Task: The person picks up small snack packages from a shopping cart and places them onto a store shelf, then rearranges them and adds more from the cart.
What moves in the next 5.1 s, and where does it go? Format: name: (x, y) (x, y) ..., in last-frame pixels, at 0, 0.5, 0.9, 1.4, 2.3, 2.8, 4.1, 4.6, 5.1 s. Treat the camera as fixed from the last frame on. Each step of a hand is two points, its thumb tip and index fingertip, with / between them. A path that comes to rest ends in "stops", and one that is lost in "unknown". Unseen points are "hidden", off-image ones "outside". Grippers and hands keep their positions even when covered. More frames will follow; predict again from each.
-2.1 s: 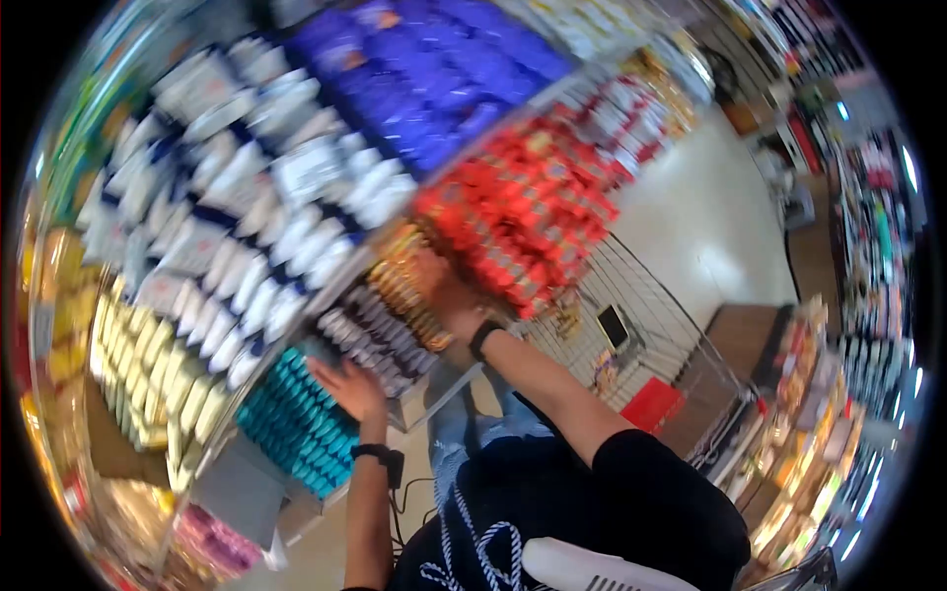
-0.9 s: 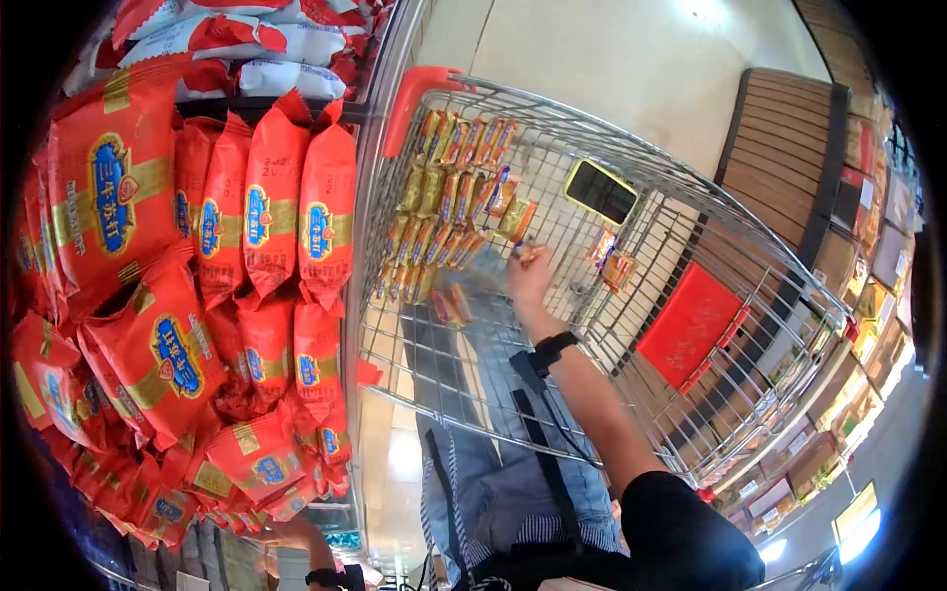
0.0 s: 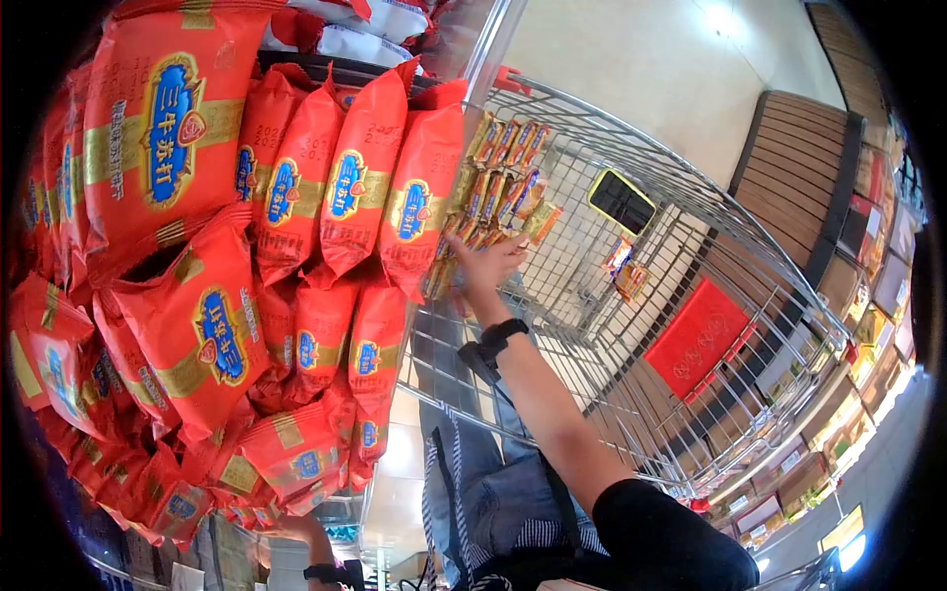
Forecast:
bunch of small orange snack packs: (476, 239) (477, 233) (478, 236) (500, 240) (496, 246) (494, 244) (251, 476) (261, 477) (263, 455)
left hand: (274, 498)/(259, 504) (268, 500)/(258, 502) (268, 499)/(258, 500) (269, 501)/(255, 502) (269, 498)/(247, 498) (269, 505)/(254, 501) (274, 516)/(262, 515) (275, 514)/(261, 513) (244, 445)/(258, 435)
right hand: (449, 237)/(530, 240) (442, 232)/(523, 237) (448, 236)/(526, 233) (485, 238)/(530, 234) (450, 234)/(525, 230) (459, 247)/(523, 239) (325, 481)/(268, 473) (320, 477)/(269, 469) (311, 449)/(275, 443)

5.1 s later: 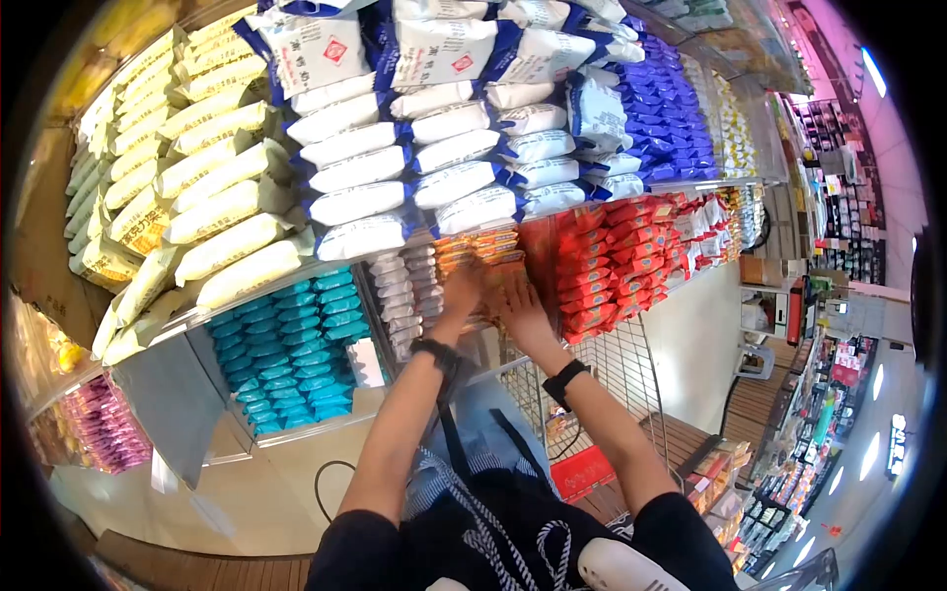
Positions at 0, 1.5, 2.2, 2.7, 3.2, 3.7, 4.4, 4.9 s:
bunch of small orange snack packs: (500, 287) (517, 309) hidden hidden hidden hidden hidden hidden
stack of orange and blue snack packs: (561, 340) (561, 340) (561, 340) (561, 340) (561, 340) (565, 331) (566, 336) (565, 369)
left hand: (483, 269)/(473, 276) (493, 285)/(509, 291) (489, 317)/(467, 311) (515, 345)/(494, 333) (517, 346)/(494, 334) (514, 347)/(490, 337) (517, 347)/(493, 335) (584, 332)/(586, 316)
right hand: (507, 317)/(499, 292) (519, 339)/(522, 330) (561, 370)/(563, 371) (561, 347)/(579, 354) (566, 342)/(577, 352) (564, 326)/(577, 342) (560, 328)/(583, 347) (558, 366)/(583, 374)

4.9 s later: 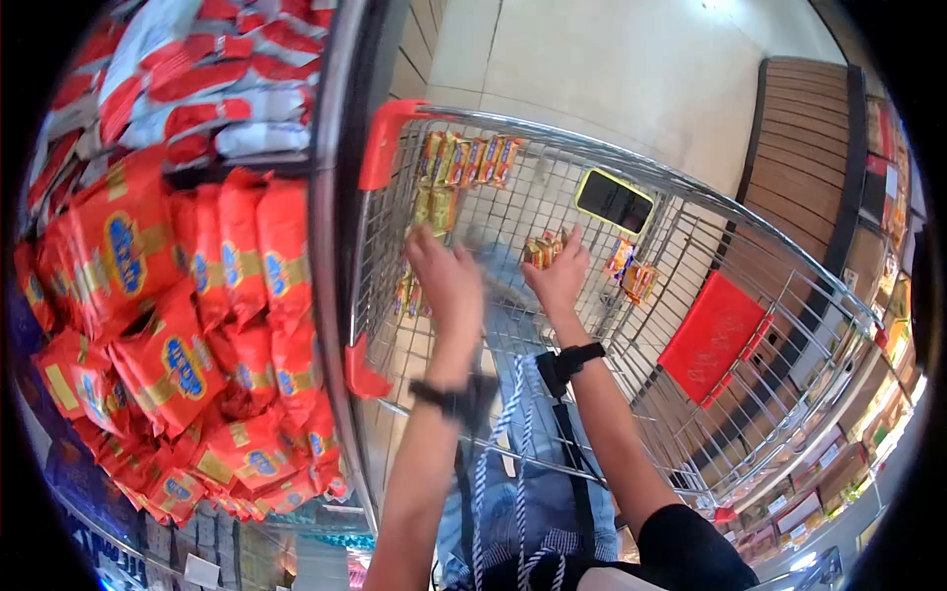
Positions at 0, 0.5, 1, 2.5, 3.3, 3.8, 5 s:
stack of orange and blue snack packs: (545, 251) (549, 269) (508, 470) outside outside outside outside
bunch of small yellow snack packs: (434, 208) (447, 209) (474, 488) outside outside outside outside
left hand: (455, 248)/(425, 226) (457, 218)/(437, 207) (512, 530)/(467, 518) outside outside outside outside
right hand: (526, 266)/(581, 226) (546, 265)/(563, 237) (531, 458)/(508, 400) outside outside outside outside/(284, 576)

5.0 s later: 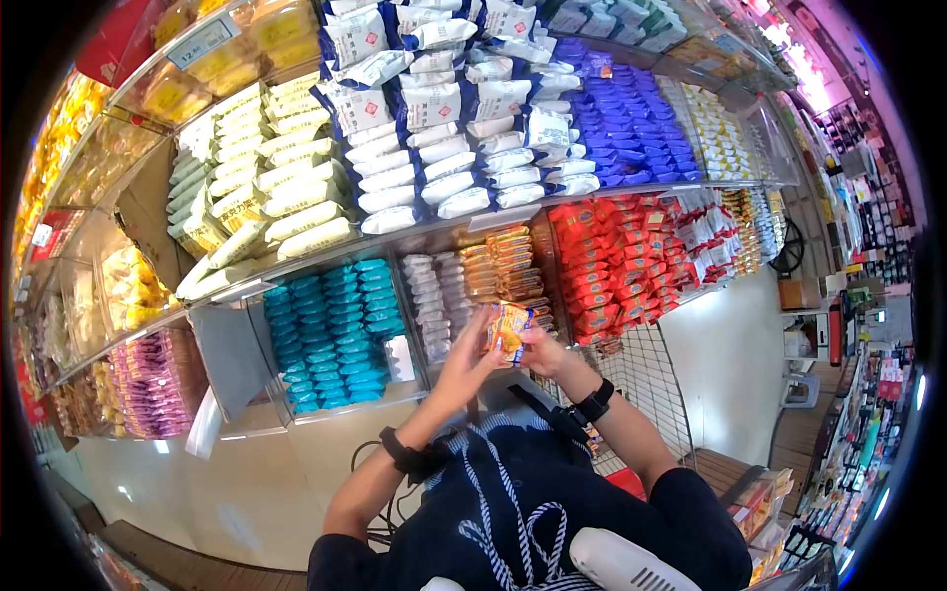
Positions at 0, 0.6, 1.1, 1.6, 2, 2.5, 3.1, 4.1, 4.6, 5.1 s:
stack of orange and blue snack packs: (509, 332) (461, 310) (475, 296) hidden hidden hidden (485, 286) (477, 272) stops
bunch of small yellow snack packs: (506, 334) (459, 309) (473, 292) hidden hidden hidden hidden hidden hidden hidden
left hand: (504, 355)/(489, 311) (451, 328)/(456, 296) (454, 276)/(467, 270) (462, 280)/(471, 277) (475, 287)/(471, 279) (476, 285)/(471, 266) (480, 284)/(461, 263) (497, 288)/(487, 260) (437, 374)/(439, 361) (438, 376)/(436, 363)
right hand: (520, 333)/(492, 315) (470, 336)/(453, 285) (484, 299)/(464, 274) (492, 301)/(484, 296) (479, 280)/(470, 269) (492, 273)/(490, 270) (482, 250)/(481, 246) (542, 349)/(537, 339) (456, 315)/(455, 312) (445, 319)/(450, 311)

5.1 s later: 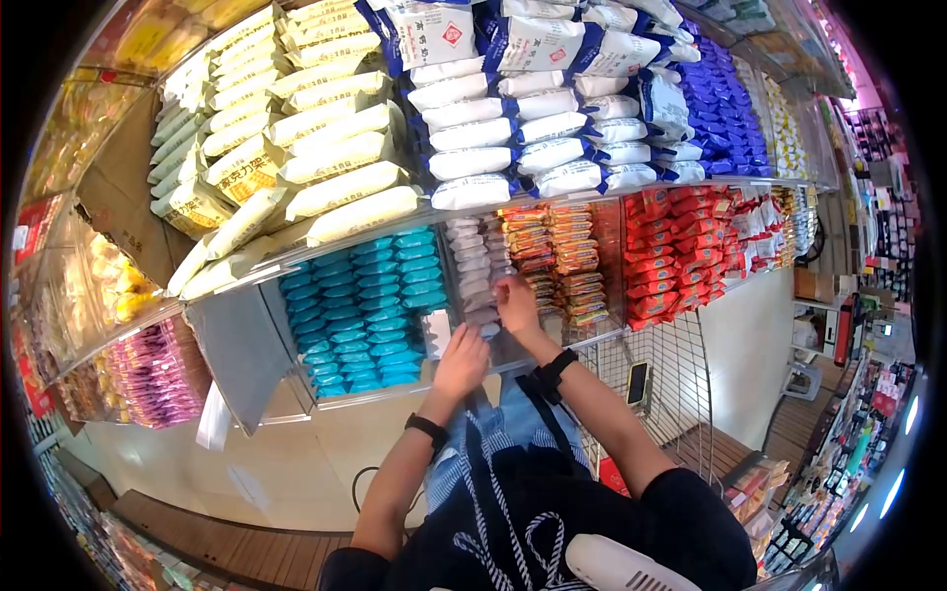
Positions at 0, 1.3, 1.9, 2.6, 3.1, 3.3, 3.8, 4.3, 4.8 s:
row of small orange snack packs: hidden hidden (602, 358) (602, 358) (668, 308) (667, 309) (666, 331) (644, 337) (539, 334)
right hand: (491, 292)/(496, 283) (482, 288)/(491, 274) (504, 312)/(513, 291) (650, 331)/(653, 340) (642, 296)/(659, 325) (638, 299)/(658, 325) (639, 336)/(645, 340) (609, 349)/(596, 302) (560, 294)/(542, 290)

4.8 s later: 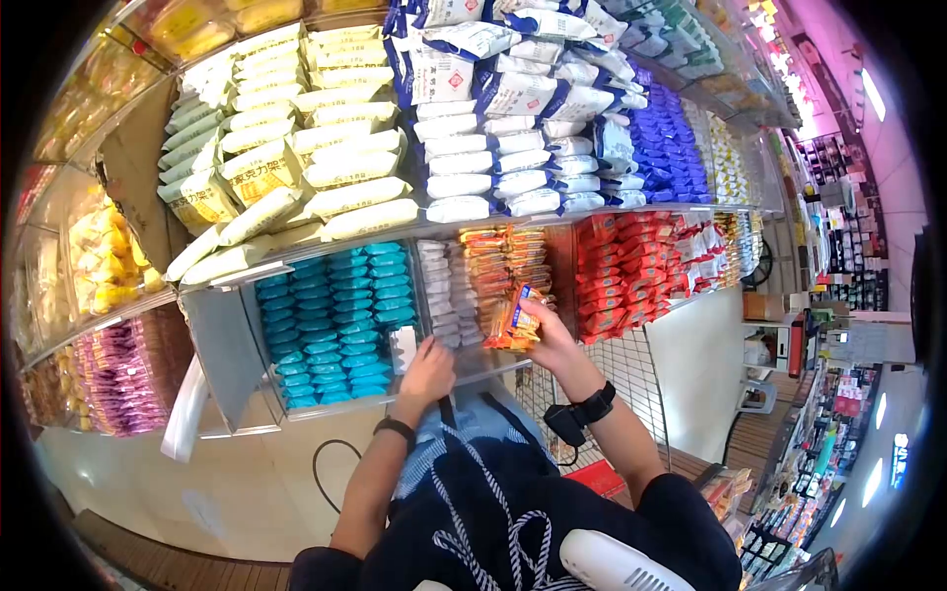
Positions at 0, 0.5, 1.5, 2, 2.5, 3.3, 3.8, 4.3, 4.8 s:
row of small orange snack packs: (513, 319) (485, 326) (497, 306) (499, 309) (544, 313) hidden hidden hidden hidden
few orange and blue snack packs: hidden hidden hidden hidden hidden (536, 360) (576, 368) (616, 363) (615, 362)
left hand: (452, 370)/(448, 357) (453, 372)/(446, 356) (453, 371)/(446, 356) (452, 371)/(447, 356) (444, 371)/(446, 357) (461, 367)/(441, 355) (533, 396)/(545, 381) (590, 366)/(580, 359) (586, 362)/(579, 361)
right hand: (522, 304)/(505, 302) (501, 355)/(473, 304) (490, 340)/(480, 295) (497, 333)/(507, 291) (566, 383)/(567, 371) (515, 369)/(517, 370) (562, 377)/(558, 372) (597, 382)/(595, 372) (600, 378)/(597, 373)

